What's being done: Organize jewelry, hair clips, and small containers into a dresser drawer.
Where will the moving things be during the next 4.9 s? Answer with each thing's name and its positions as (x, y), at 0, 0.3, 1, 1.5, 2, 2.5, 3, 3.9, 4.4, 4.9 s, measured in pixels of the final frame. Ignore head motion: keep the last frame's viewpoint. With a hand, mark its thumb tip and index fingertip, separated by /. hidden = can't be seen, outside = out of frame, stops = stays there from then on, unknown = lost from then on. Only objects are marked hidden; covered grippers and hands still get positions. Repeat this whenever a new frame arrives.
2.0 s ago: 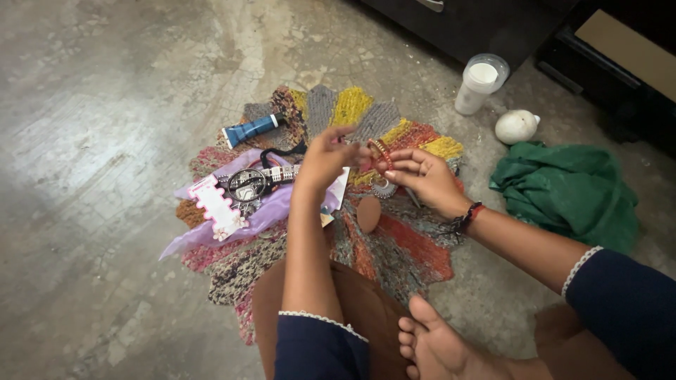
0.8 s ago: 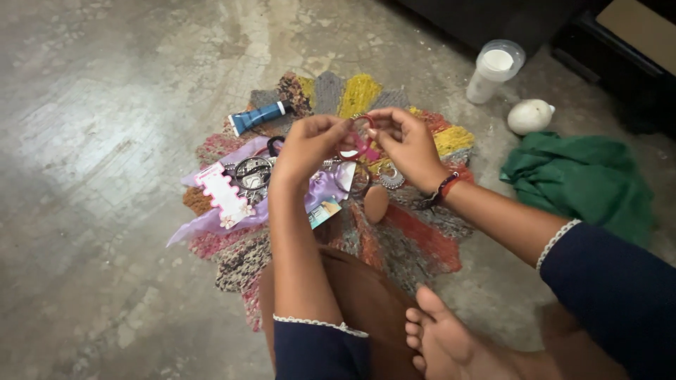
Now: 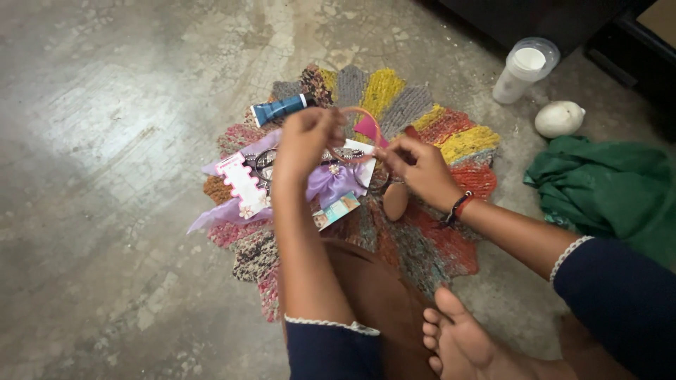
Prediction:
red and gold beaded bangles: (354, 133) (302, 109) (257, 108) (276, 113) (409, 141) (475, 183) (519, 209) (528, 207) (538, 199) (536, 201)
plain red bangle: hidden hidden hidden (336, 119) (429, 124) (480, 182) (523, 210) (533, 207) (541, 200) (541, 201)
left hand: (329, 109)/(338, 118) (304, 98)/(308, 103) (246, 103)/(258, 101) (263, 98)/(279, 104) (382, 117)/(401, 127) (446, 161)/(468, 170) (484, 170)/(519, 190) (507, 205)/(515, 206) (500, 188)/(511, 188) (504, 195)/(515, 191)
right hand: (382, 157)/(382, 159) (382, 150)/(379, 146) (301, 152)/(311, 148) (340, 109)/(334, 104) (442, 149)/(431, 130) (493, 199)/(490, 173) (509, 254)/(553, 166) (546, 219)/(538, 165) (587, 198)/(566, 190) (579, 187)/(556, 172)

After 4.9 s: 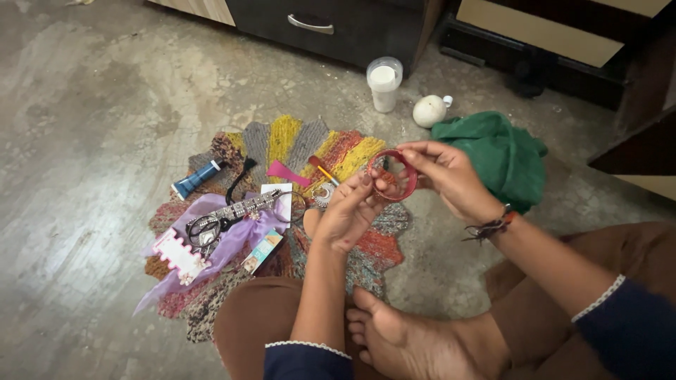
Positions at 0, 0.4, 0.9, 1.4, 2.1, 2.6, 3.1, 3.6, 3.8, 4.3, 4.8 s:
red and gold beaded bangles: (392, 176) (394, 181) (389, 181) (389, 182) (391, 184) (390, 184) (390, 175) (410, 187) (411, 187) (399, 175) (400, 181)
plain red bangle: (395, 175) (397, 179) (393, 180) (392, 181) (394, 183) (393, 183) (401, 176) (404, 185) (405, 185) (400, 175) (401, 181)
left hand: (366, 181)/(375, 175) (371, 183)/(380, 177) (368, 179)/(378, 175) (371, 180)/(381, 175) (373, 180)/(383, 177) (375, 182)/(385, 179) (385, 193)/(397, 183) (416, 213)/(423, 199) (415, 210)/(423, 198) (373, 182)/(386, 171) (375, 177)/(387, 176)
right hand: (412, 155)/(398, 149) (403, 163)/(401, 154) (403, 162)/(399, 156) (402, 170)/(396, 160) (402, 170)/(397, 162) (401, 171)/(394, 159) (406, 166)/(401, 145) (414, 174)/(403, 161) (411, 177)/(402, 162) (421, 168)/(413, 172) (431, 177)/(416, 174)

